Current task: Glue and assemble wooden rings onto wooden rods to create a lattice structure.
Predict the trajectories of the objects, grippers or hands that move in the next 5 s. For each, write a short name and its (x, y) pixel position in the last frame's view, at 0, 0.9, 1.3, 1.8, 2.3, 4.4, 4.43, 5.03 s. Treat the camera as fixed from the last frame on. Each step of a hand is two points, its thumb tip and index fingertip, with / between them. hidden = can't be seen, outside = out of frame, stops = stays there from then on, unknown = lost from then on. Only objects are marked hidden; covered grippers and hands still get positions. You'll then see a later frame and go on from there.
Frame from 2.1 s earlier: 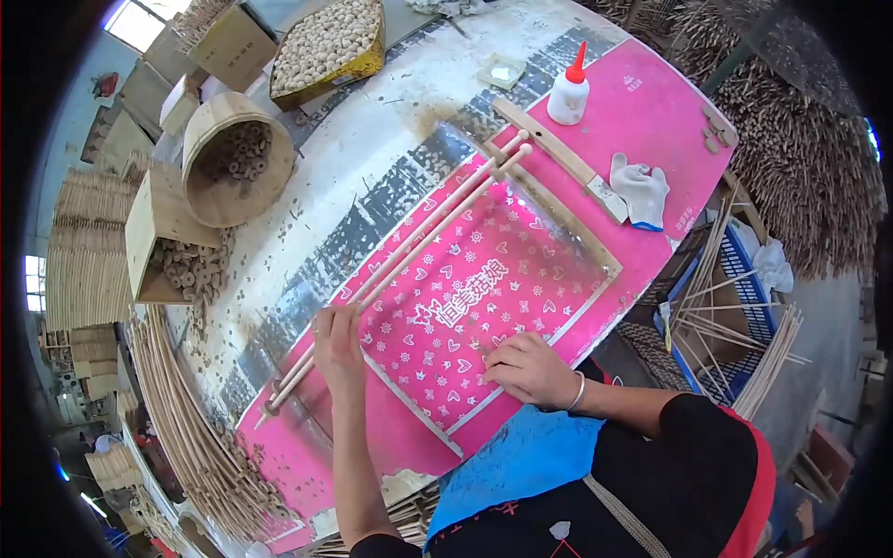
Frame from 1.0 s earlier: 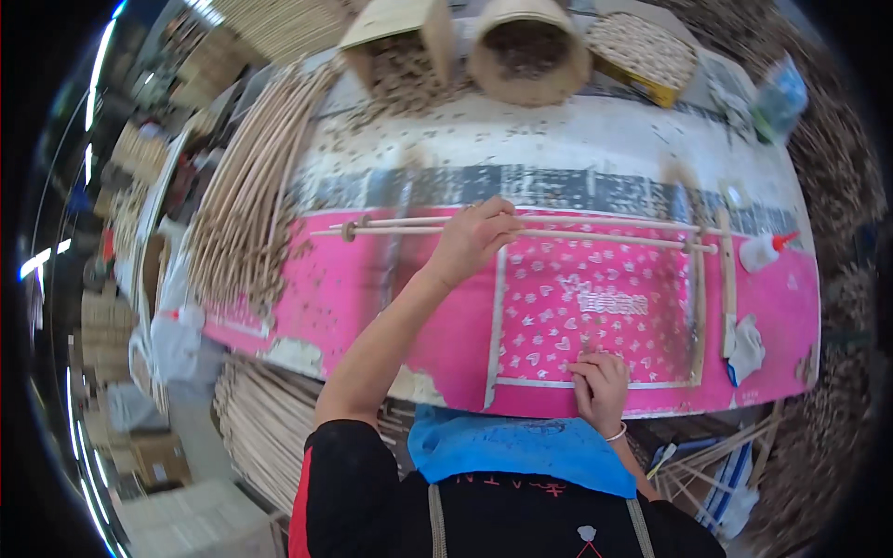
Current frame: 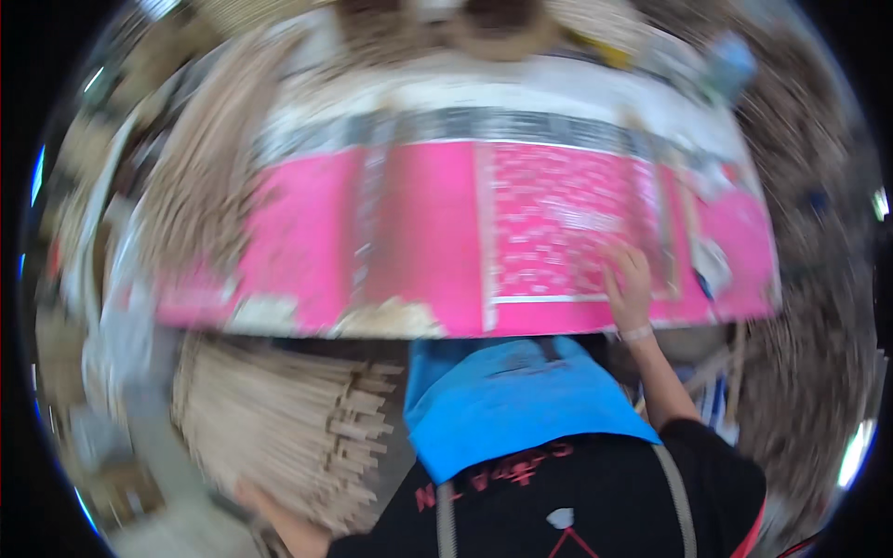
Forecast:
white work glove with blue cuff: (710, 265) (649, 254) (636, 152) (617, 272) (351, 208) (697, 299) stops
bundle of wooden rods: (738, 443) (738, 443) hidden hidden hidden (674, 513) (674, 513) (671, 497)
left hand: (240, 485)/(240, 486) (250, 338)/(237, 325) (465, 272)/(472, 253) (299, 284)/(297, 267) (278, 286)/(273, 272) (624, 304)/(632, 296) (623, 302)/(632, 297) (646, 346)/(653, 347)
right hand: (605, 265)/(604, 250) (651, 261)/(657, 247) (641, 148)/(642, 145) (624, 274)/(627, 263) (346, 220)/(346, 215) (627, 498)/(646, 524) (627, 499)/(645, 524) (629, 477)/(639, 504)

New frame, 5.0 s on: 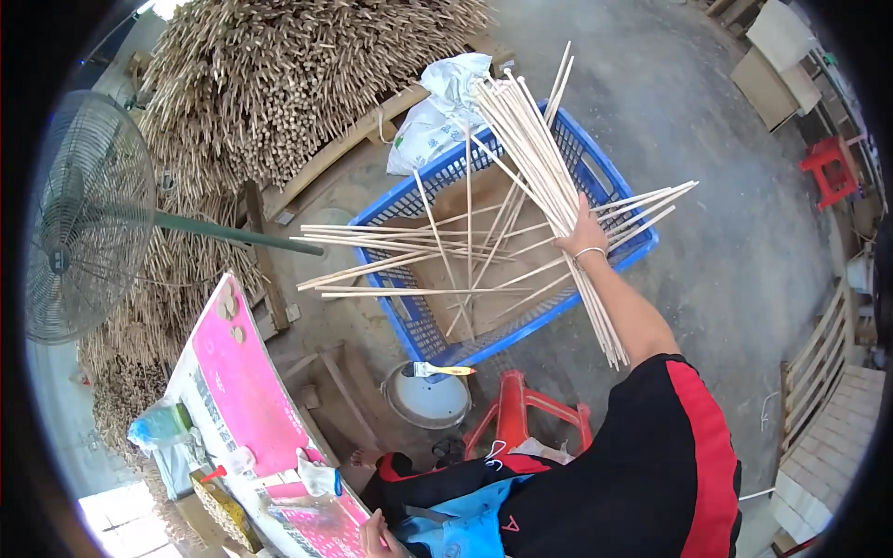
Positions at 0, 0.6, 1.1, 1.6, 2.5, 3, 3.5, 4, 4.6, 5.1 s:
bundle of wooden rods: (553, 195) (580, 174) (470, 289) outside outside outside (258, 533) (238, 477) (253, 489) (282, 512)
left hand: (386, 527)/(382, 514) (385, 530)/(385, 520) (411, 499)/(322, 451) outside outside outside outside (274, 550)/outside (290, 555)/(287, 557) outside
right hand: (555, 246)/(586, 194) (591, 218)/(598, 196) (447, 281)/(438, 194) outside (385, 551)/(371, 544) (366, 553)/(362, 547) (288, 527)/(284, 520) (295, 504)/(293, 492) (310, 510)/(307, 498) (326, 519)/(320, 509)

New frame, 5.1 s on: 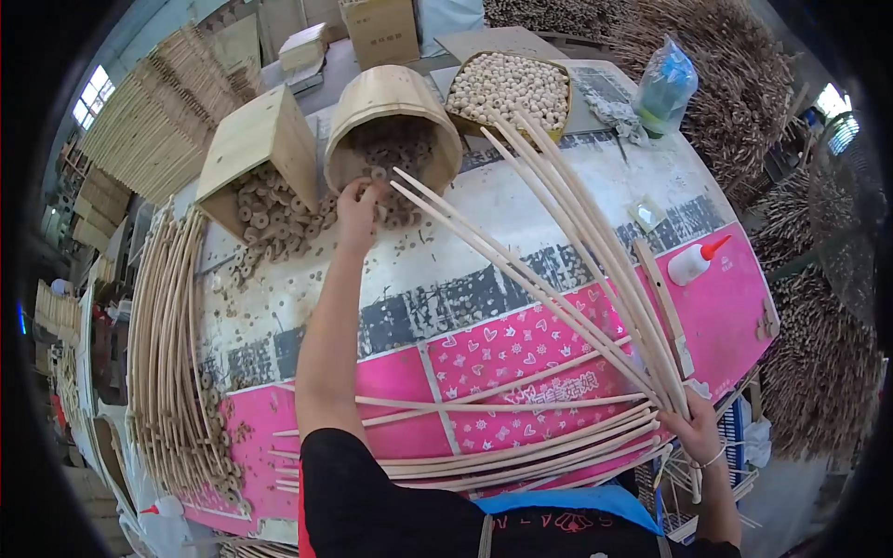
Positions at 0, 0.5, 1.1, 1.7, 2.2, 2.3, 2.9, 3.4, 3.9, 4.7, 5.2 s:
bundle of wooden rods: (600, 272) (548, 293) (460, 248) (395, 233) (421, 237) (436, 258) (454, 290) (465, 293) (462, 293) (450, 300) (400, 245)
handful of wooden rings: (371, 194) (333, 253) (277, 318) (357, 318) (275, 335) (268, 336) (274, 331) (272, 336) (268, 335) (271, 332) (313, 308)
left hand: (377, 182)/(378, 183) (343, 240)/(343, 240) (254, 297)/(269, 287) (338, 285)/(356, 277) (240, 321)/(272, 298) (234, 323)/(267, 298) (238, 314)/(270, 307) (249, 315)/(258, 304) (252, 315)/(253, 303) (253, 312)/(261, 305) (295, 283)/(311, 274)
right hand: (663, 416)/(664, 402) (641, 421)/(644, 409) (599, 373)/(599, 355) (509, 310)/(511, 295) (574, 336)/(571, 321) (588, 354)/(584, 339) (605, 382)/(600, 365) (605, 388)/(603, 372) (599, 390)/(596, 376) (599, 383)/(594, 366) (528, 318)/(522, 302)

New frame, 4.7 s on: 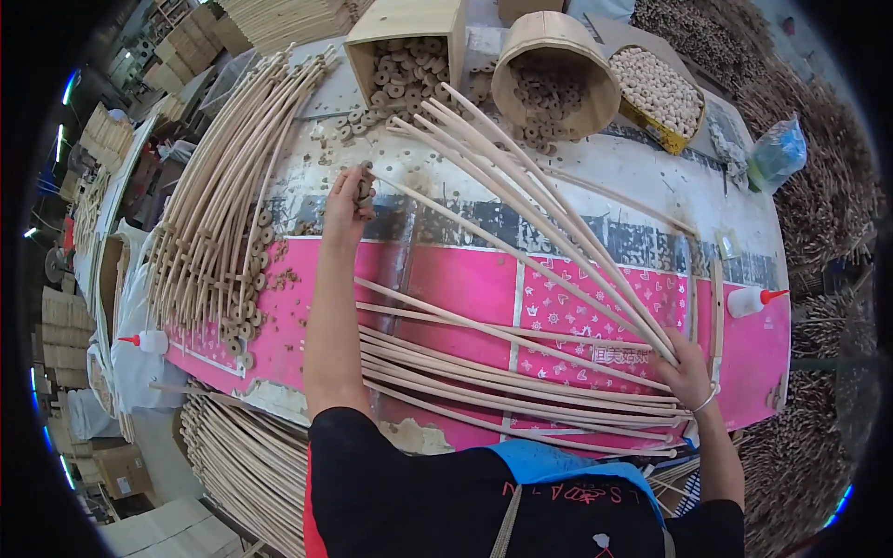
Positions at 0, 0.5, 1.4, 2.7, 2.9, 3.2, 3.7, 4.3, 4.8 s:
bundle of wooden rods: (558, 230) (543, 161) (554, 188) (504, 186) (518, 167) (531, 154) (531, 233) (525, 230) (511, 207)
handful of wooden rings: (364, 193) (431, 182) (382, 182) (416, 196) (397, 197) (372, 197) (356, 195) (352, 201) (404, 218)
left hand: (356, 166)/(365, 164) (428, 151)/(442, 151) (377, 160)/(388, 165) (418, 162)/(423, 163) (396, 165)/(404, 169) (367, 173)/(376, 171) (341, 167)/(357, 163) (342, 162)/(367, 169) (410, 172)/(428, 186)
right hand: (654, 357)/(654, 340) (625, 271)/(624, 256) (643, 306)/(636, 287) (589, 266)/(588, 260) (589, 239)/(592, 228) (617, 256)/(609, 241) (635, 340)/(629, 330) (629, 333)/(627, 324) (600, 298)/(597, 292)

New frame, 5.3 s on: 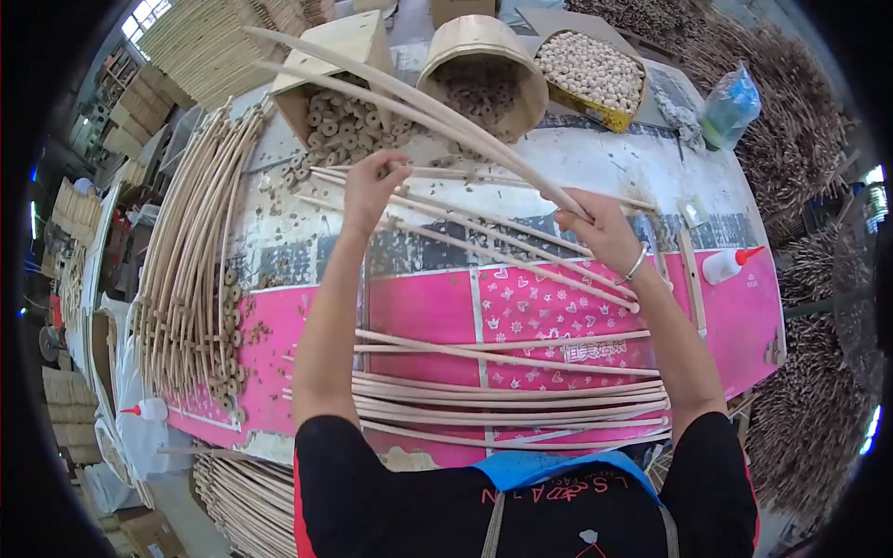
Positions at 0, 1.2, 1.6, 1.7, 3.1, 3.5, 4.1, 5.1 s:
bundle of wooden rods: (467, 137) (523, 209) (504, 218) (486, 222) (544, 198) (532, 202) (481, 204) (493, 298)
handful of wooden rings: (386, 172) hidden (327, 206) (319, 215) (335, 210) (323, 226) (364, 252) (316, 248)
left hand: (410, 173)/(407, 166) (346, 173)/(346, 173) (320, 175)/(331, 185) (315, 181)/(327, 193) (335, 177)/(347, 179) (327, 195)/(337, 194) (367, 215)/(370, 222) (295, 222)/(311, 220)
right hand: (560, 219)/(549, 202) (623, 307)/(613, 295) (615, 311)/(604, 295) (606, 308)/(595, 292) (626, 295)/(619, 285) (615, 297)/(607, 286) (542, 251)/(536, 236) (583, 333)/(569, 318)

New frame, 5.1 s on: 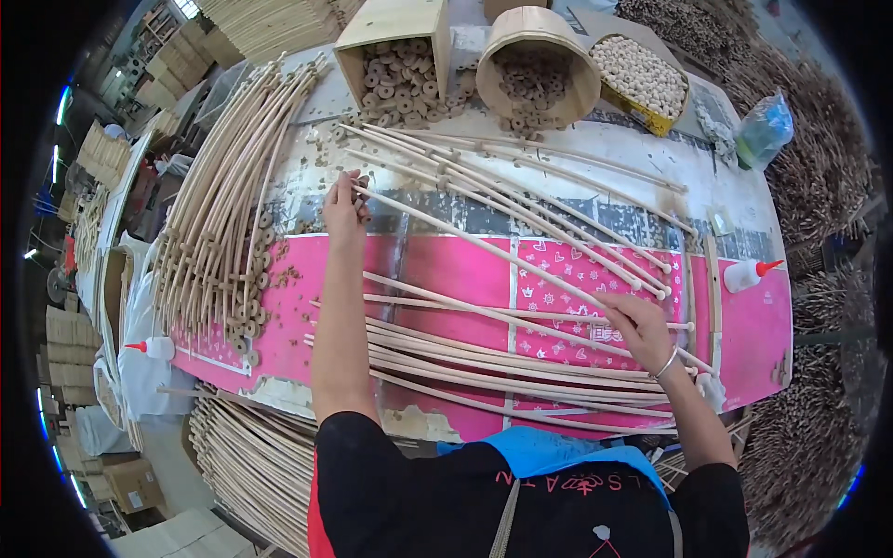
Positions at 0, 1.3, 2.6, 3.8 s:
handful of wooden rings: (359, 201) (376, 218) (331, 242) (336, 215)
wooden rod with ball tip: (509, 312) (509, 312) (520, 275) (495, 252)
wooden rod with ball tip: (516, 322) (516, 322) (510, 282) (537, 285)
left hand: (341, 173)/(358, 173) (383, 189)/(383, 179) (306, 209)/(329, 207) (314, 211)/(322, 191)
right hand: (611, 313)/(600, 296) (548, 271)/(546, 231) (587, 314)/(586, 307) (599, 319)/(595, 307)

